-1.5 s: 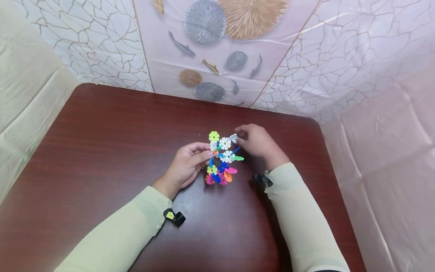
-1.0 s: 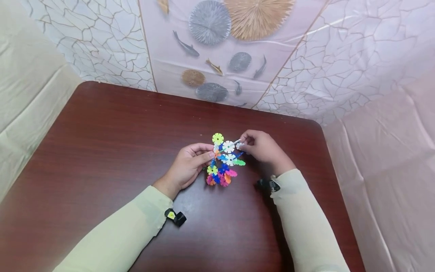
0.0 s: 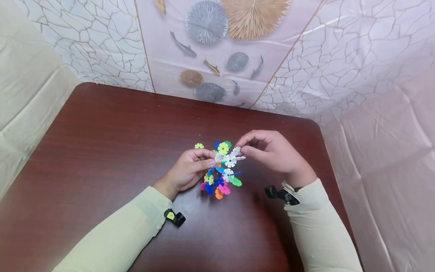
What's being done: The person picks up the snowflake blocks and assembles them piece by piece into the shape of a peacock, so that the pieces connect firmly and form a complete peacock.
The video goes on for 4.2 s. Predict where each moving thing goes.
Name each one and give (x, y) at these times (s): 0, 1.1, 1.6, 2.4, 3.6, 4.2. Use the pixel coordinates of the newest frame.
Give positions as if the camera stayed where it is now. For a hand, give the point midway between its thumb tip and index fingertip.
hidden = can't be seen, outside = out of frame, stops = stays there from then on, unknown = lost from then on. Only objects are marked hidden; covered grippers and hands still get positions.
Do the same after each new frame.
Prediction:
multicolored snowflake block assembly: (224, 168) (222, 161) (215, 149) (223, 169) (223, 174) (222, 173)
white snowflake block: (236, 152) (228, 142) (216, 125) (237, 156) (237, 163) (236, 162)
dark blue snowflake block: hidden hidden hidden (237, 139) (227, 145) (227, 145)
left hand: (220, 160) (218, 154) (209, 143) (221, 158) stops
right hand: (244, 149) (233, 145) (237, 155) (244, 138) (231, 148) (231, 148)

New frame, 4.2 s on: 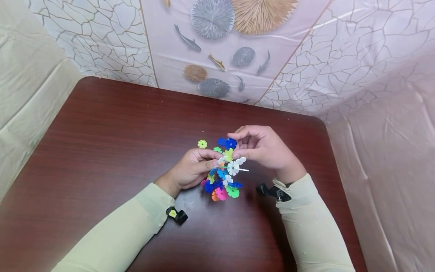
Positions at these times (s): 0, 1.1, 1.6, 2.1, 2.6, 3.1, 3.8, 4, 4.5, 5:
multicolored snowflake block assembly: (226, 172) (223, 159) (225, 162) (226, 164) (226, 164) (225, 166) (225, 166) (225, 165) (228, 166) (232, 164)
white snowflake block: (241, 161) (237, 141) (239, 147) (240, 149) (240, 150) (240, 152) (240, 152) (240, 150) (242, 151) (246, 148)
dark blue snowflake block: (231, 144) (220, 130) (223, 132) stops
dark green snowflake block: hidden (230, 141) (236, 133) (233, 133) (231, 134) (230, 135) (230, 138) (231, 137) (231, 138) (233, 135)
left hand: (226, 160) (220, 149) (222, 152) (224, 154) (224, 155) (224, 156) (223, 156) (223, 154) (226, 156) (230, 155)
right hand: (235, 147) (237, 142) (242, 133) (241, 131) (239, 133) (238, 133) (237, 136) (238, 136) (238, 136) (241, 130)

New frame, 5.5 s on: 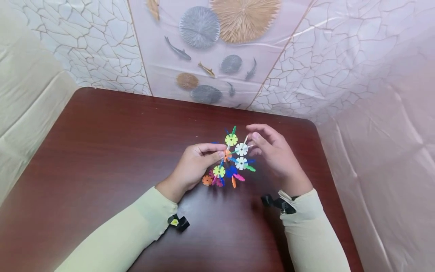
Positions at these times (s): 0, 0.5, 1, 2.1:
multicolored snowflake block assembly: (233, 159) (255, 155) (264, 159) (265, 162)
white snowflake block: (246, 140) (259, 134) (267, 141) (267, 145)
dark blue snowflake block: (228, 133) (240, 133) (250, 139) (252, 144)
dark green snowflake block: (235, 131) (247, 130) (256, 137) (257, 142)
left hand: (230, 151) (251, 148) (262, 153) (264, 158)
right hand: (252, 132) (272, 146) (277, 153) (278, 156)

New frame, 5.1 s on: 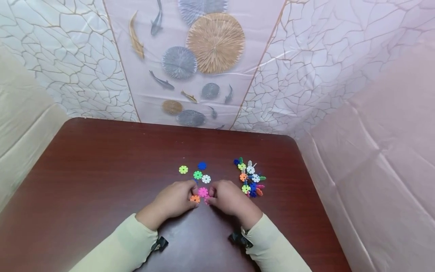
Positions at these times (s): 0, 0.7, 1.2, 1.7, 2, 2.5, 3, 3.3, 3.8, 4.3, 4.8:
orange snowflake block: (195, 199) (198, 190) (195, 168) (195, 165) (197, 169) (188, 163) (183, 160) (183, 158) (191, 158) (197, 151) (198, 153)
pink snowflake block: (207, 199) (208, 199) (206, 170) (203, 166) (204, 172) (196, 168) (189, 165) (188, 165) (193, 165) (197, 159) (197, 160)
pink snowflake block: (203, 192) (203, 192) (203, 192) (203, 192) (203, 192) (203, 192) (200, 192) (201, 191) (204, 172) (208, 151) (207, 153)
left hand: (202, 199) (204, 190) (200, 167) (200, 165) (201, 169) (195, 163) (191, 158) (190, 158) (197, 158) (201, 152) (202, 152)
right hand: (214, 199) (213, 199) (211, 170) (210, 164) (208, 168) (205, 168) (203, 193) (204, 191) (210, 171) (215, 148) (214, 150)

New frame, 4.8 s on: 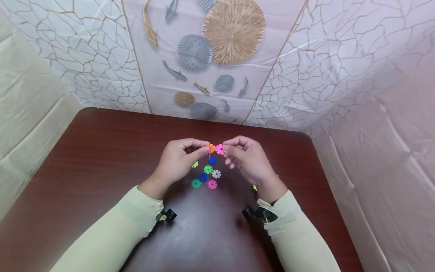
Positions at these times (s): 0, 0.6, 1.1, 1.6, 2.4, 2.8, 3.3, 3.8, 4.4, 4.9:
orange snowflake block: (211, 148) (209, 152) (203, 151) (201, 151) (203, 150) (207, 152) (205, 153) (205, 154) (205, 158) (203, 160)
pink snowflake block: (209, 156) hidden hidden (197, 159) hidden hidden hidden hidden hidden hidden
pink snowflake block: (220, 149) (215, 155) (210, 154) (207, 155) (206, 156) (209, 157) hidden hidden hidden (200, 166)
pink snowflake block: (212, 184) (212, 184) (212, 184) (209, 184) (214, 176) (212, 147) (206, 147) (206, 148) (204, 153) (202, 153)
left hand: (215, 147) (213, 152) (207, 150) stops
right hand: (228, 146) (222, 152) (217, 151) (214, 181) (219, 175) (219, 149) (211, 149) (211, 149) (210, 151) (221, 170)

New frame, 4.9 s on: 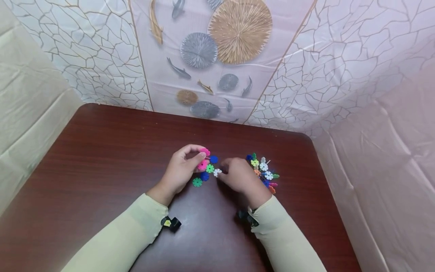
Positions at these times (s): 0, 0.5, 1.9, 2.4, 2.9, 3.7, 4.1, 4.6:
orange snowflake block: (206, 159) (204, 157) hidden (195, 152) (197, 153) (197, 155) (199, 156) (206, 161)
pink snowflake block: (205, 152) (202, 149) (205, 152) (192, 145) (194, 145) (196, 145) (199, 147) (207, 152)
white snowflake block: (217, 172) (216, 173) (213, 154) (200, 144) (202, 145) (204, 147) (206, 148) (214, 154)
light green snowflake block: (210, 168) (210, 168) (210, 168) (209, 169) (211, 172) (217, 175) stops
left hand: (211, 152) (208, 149) (212, 154) (198, 146) (200, 146) (202, 146) (204, 148) (211, 153)
right hand: (223, 170) (224, 173) (218, 149) (214, 167) (217, 170) (223, 173) (267, 156) (276, 175)

